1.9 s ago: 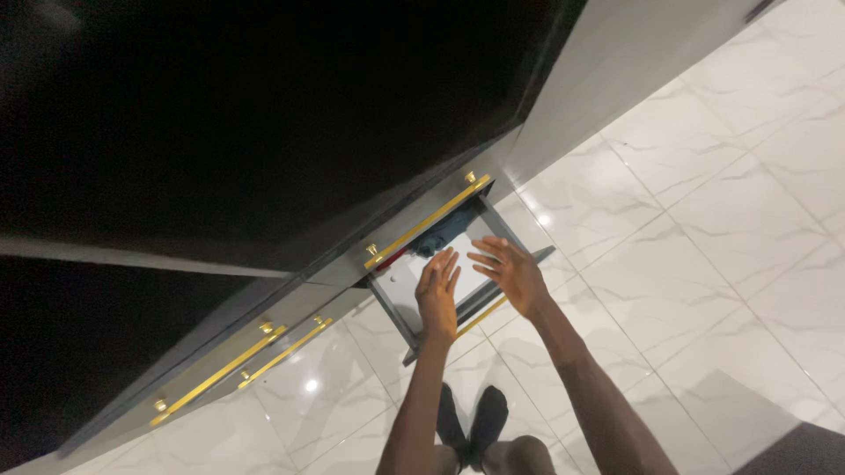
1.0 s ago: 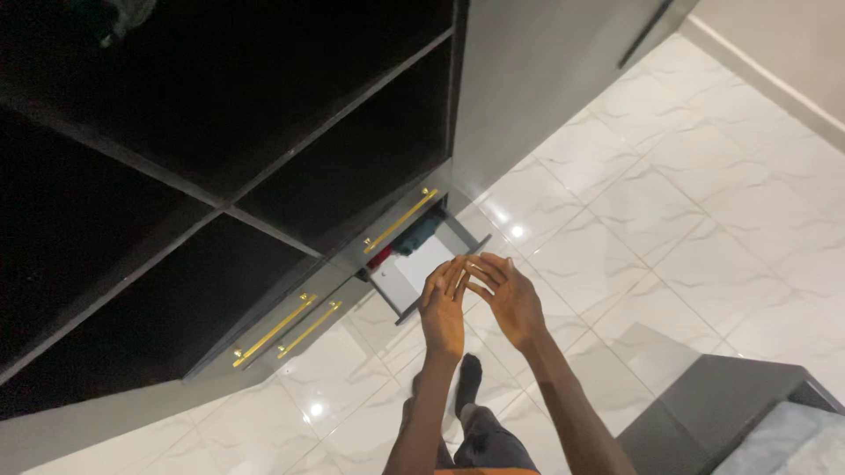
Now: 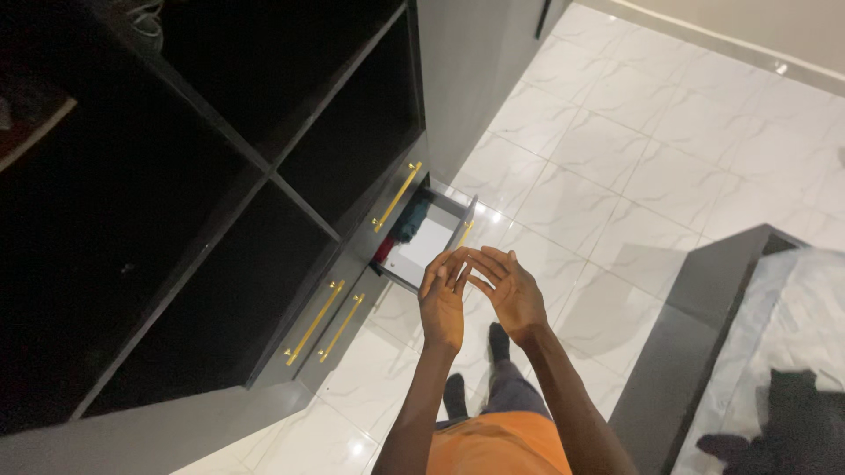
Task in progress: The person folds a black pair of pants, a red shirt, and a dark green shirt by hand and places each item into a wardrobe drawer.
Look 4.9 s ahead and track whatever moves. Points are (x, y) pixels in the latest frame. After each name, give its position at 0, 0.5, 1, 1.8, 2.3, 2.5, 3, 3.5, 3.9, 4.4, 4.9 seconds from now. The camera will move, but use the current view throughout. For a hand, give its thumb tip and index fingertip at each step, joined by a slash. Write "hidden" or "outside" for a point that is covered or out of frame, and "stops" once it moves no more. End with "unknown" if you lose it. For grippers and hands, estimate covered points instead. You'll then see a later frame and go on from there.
left hand: (441, 268)/(449, 250) (447, 280)/(457, 260) (477, 325)/(488, 303) (502, 441)/(510, 405) outside outside outside outside outside outside outside
right hand: (514, 252)/(481, 250) (525, 266)/(490, 260) (565, 308)/(524, 297) (600, 416)/(545, 388) outside/(510, 467) outside outside outside outside outside outside

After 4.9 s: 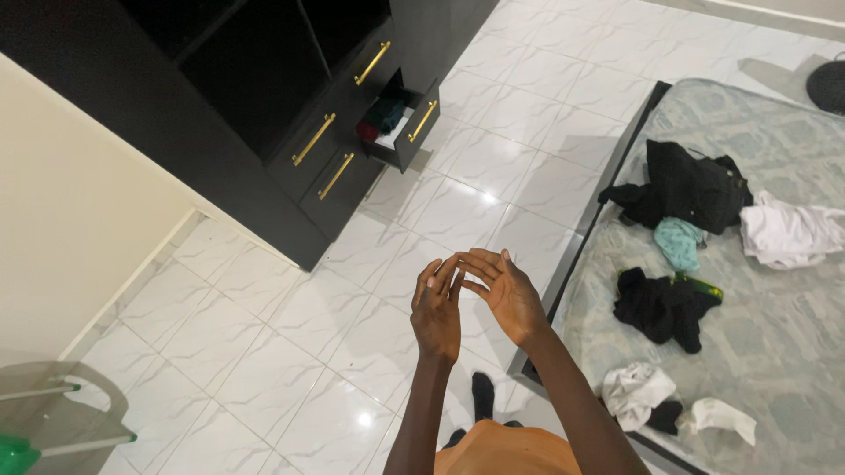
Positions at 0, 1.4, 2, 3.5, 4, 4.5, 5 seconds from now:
left hand: (429, 280)/(440, 259) (500, 396)/(510, 365) (561, 449)/(567, 411) outside (628, 466)/(631, 426) (694, 400)/(689, 373) (682, 354)/(679, 334)
right hand: (509, 252)/(470, 250) (599, 381)/(542, 360) (670, 429)/(602, 404) outside (743, 453)/(665, 419) (805, 385)/(730, 371) (773, 356)/(724, 347)

